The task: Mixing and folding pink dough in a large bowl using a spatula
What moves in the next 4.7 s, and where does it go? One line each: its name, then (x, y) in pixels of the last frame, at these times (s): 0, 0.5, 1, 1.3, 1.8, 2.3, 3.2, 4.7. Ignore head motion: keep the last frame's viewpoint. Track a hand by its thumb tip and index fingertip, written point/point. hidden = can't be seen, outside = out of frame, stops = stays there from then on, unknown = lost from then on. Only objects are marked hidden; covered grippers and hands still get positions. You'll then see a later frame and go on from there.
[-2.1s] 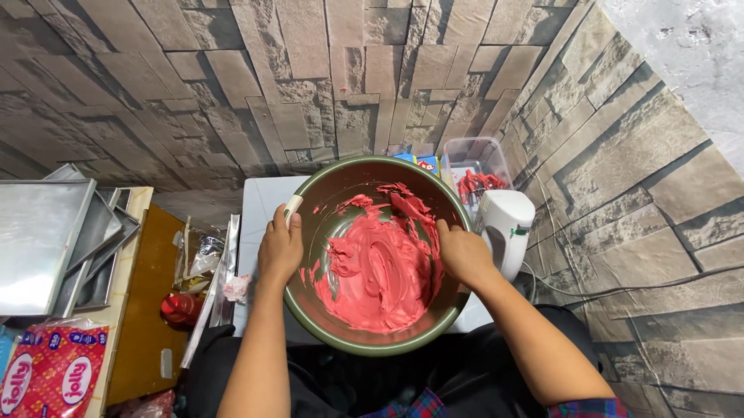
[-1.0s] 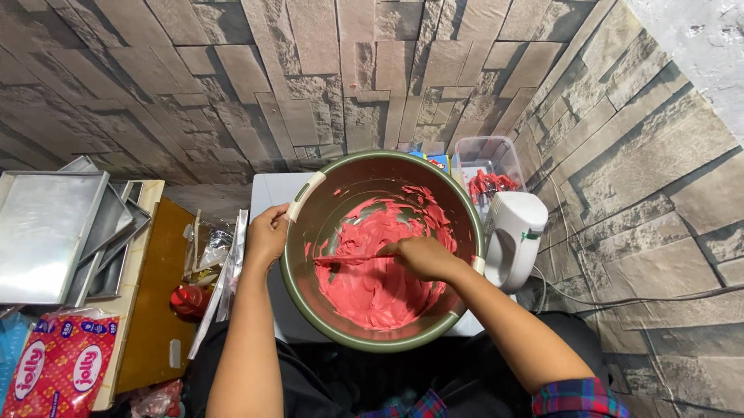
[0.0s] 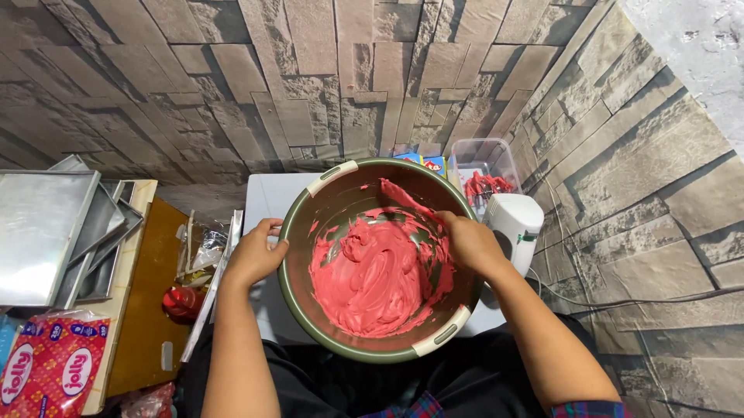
dough-coated spatula: (412, 203) (351, 232) (347, 245) (379, 227) (353, 244) (401, 209) (371, 235) (394, 208)
pink dough: (372, 276) (368, 280) (370, 281) (369, 274) (366, 272) (369, 265) (362, 264) (368, 260)
left hand: (285, 243)/(281, 224) (289, 227)/(289, 202) (289, 244)/(290, 228) (288, 221)/(292, 208) (287, 238)/(287, 217) (289, 257)/(286, 227) (286, 243)/(283, 222) (289, 246)/(287, 234)
right hand: (453, 236)/(435, 216) (407, 244)/(387, 236) (400, 251)/(382, 244) (419, 239)/(403, 229) (401, 251)/(384, 244) (443, 240)/(429, 218) (413, 253)/(395, 242) (439, 236)/(420, 215)

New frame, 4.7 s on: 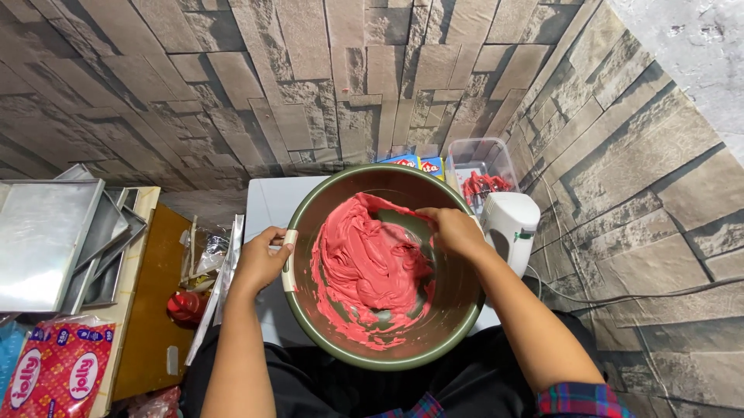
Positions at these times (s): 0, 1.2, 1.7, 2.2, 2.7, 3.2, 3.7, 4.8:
dough-coated spatula: (392, 208) (401, 203) (362, 229) (343, 239) (362, 214) (363, 214) (337, 251) (365, 204)
left hand: (289, 247)/(287, 235) (285, 238)/(286, 223) (285, 225)/(288, 213) (289, 229)/(291, 214) (280, 254)/(285, 229) (283, 226)/(289, 209) (279, 234)/(286, 213) (277, 234)/(282, 218)
right hand: (438, 235)/(418, 214) (443, 240)/(427, 218) (418, 242)/(396, 231) (396, 243)/(376, 236) (412, 229)/(395, 216) (417, 236)/(397, 221) (391, 252)/(371, 248) (413, 228)/(398, 212)

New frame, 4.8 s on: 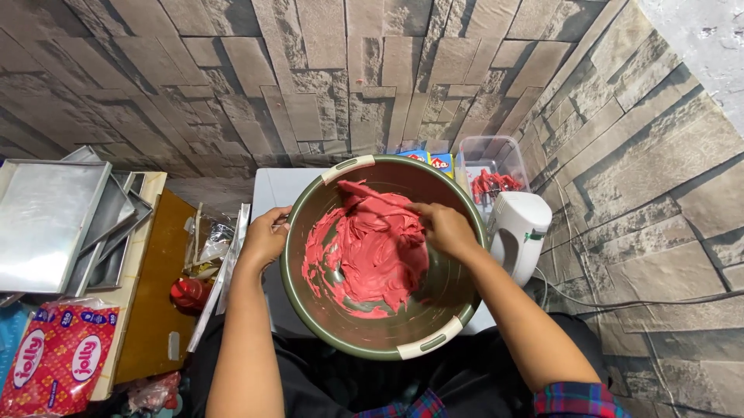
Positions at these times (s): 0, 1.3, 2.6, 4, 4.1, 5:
dough-coated spatula: (375, 197) (412, 191) (337, 248) (374, 241) (394, 218) (351, 251)
pink dough: (374, 251) (380, 245) (377, 251) (385, 263) stops
right hand: (422, 224)/(408, 207) (453, 237)/(437, 209) (388, 253)/(372, 249) (421, 250)/(404, 244) (439, 242)/(422, 229) (388, 262)/(381, 258)

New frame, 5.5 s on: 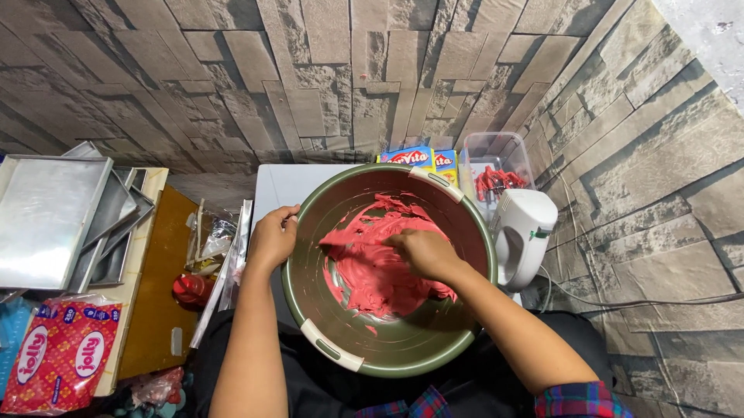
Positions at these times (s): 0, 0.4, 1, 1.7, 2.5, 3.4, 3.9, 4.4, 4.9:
large green plastic bowl: (389, 269) (388, 270) (389, 270) (389, 270) (389, 270) (439, 286) (399, 274) (391, 273) (390, 273)
dough-coated spatula: (356, 240) (368, 223) (351, 225) (343, 244) (362, 277) (430, 229) (388, 214) (370, 239) (374, 227)
pink dough: (384, 265) (387, 265) (388, 264) (386, 267) (385, 262) (432, 282) (396, 269) (388, 268) (386, 267)
left hand: (291, 222)/(298, 213) (289, 219)/(298, 211) (290, 220)/(299, 213) (287, 215)/(297, 209) (287, 214)/(297, 210) (347, 210)/(355, 207) (298, 217)/(307, 211) (290, 216)/(299, 211) (290, 217)/(298, 212)
right hand: (396, 252)/(391, 248) (410, 236)/(401, 232) (399, 237)/(388, 232) (389, 250)/(377, 245) (402, 263)/(393, 264) (465, 252)/(458, 244) (426, 234)/(419, 225) (413, 247)/(408, 247) (411, 244)/(407, 239)

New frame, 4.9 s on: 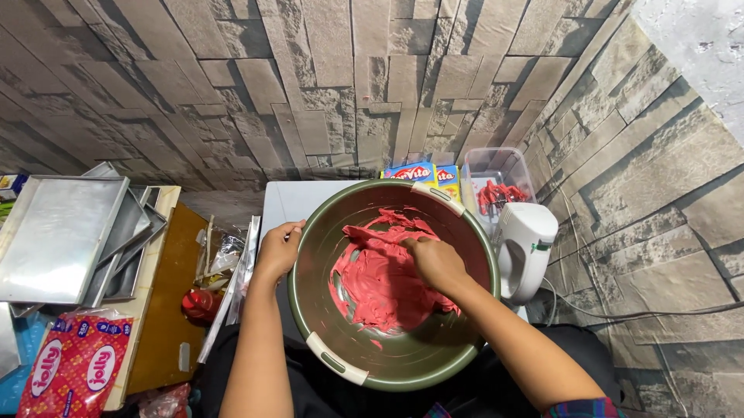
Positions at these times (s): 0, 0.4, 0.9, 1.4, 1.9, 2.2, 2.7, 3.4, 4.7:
dough-coated spatula: (377, 238) (360, 267) (408, 227) (364, 268) (359, 293) (359, 292) (360, 292) (369, 282) (381, 233)
right hand: (413, 255)/(409, 250) (401, 274)/(396, 272) (444, 249)/(435, 242) (412, 278)/(396, 273) (404, 297)/(397, 297) (404, 301)/(397, 300) (404, 301)/(397, 300) (416, 288)/(410, 283) (420, 252)/(411, 246)

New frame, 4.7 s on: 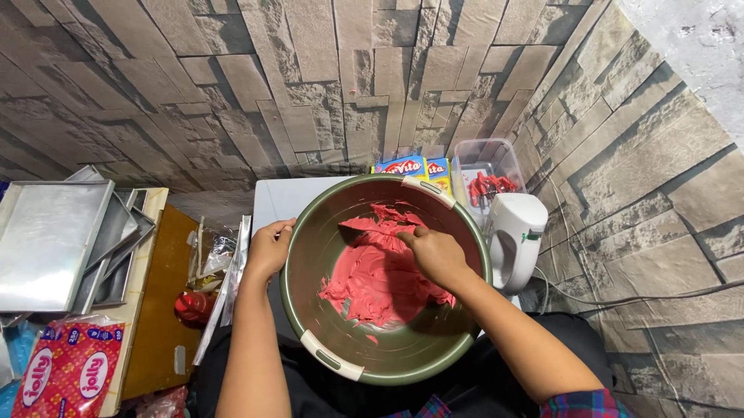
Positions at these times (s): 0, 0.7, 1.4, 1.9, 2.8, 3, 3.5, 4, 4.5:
dough-coated spatula: (372, 228) (367, 240) (351, 266) (351, 277) (383, 250) (409, 231) (391, 232) (357, 269) (392, 292)
left hand: (285, 230)/(294, 224) (285, 231)/(294, 225) (287, 230)/(295, 225) (286, 229)/(295, 224) (299, 221)/(297, 219) (298, 218)/(297, 220) stops
right hand: (412, 246)/(403, 240) (406, 255)/(398, 248) (396, 272)/(386, 270) (396, 281)/(388, 282) (423, 261)/(416, 254) (451, 255)/(443, 242) (432, 255)/(420, 246) (404, 276)/(393, 273) (430, 281)/(416, 272)

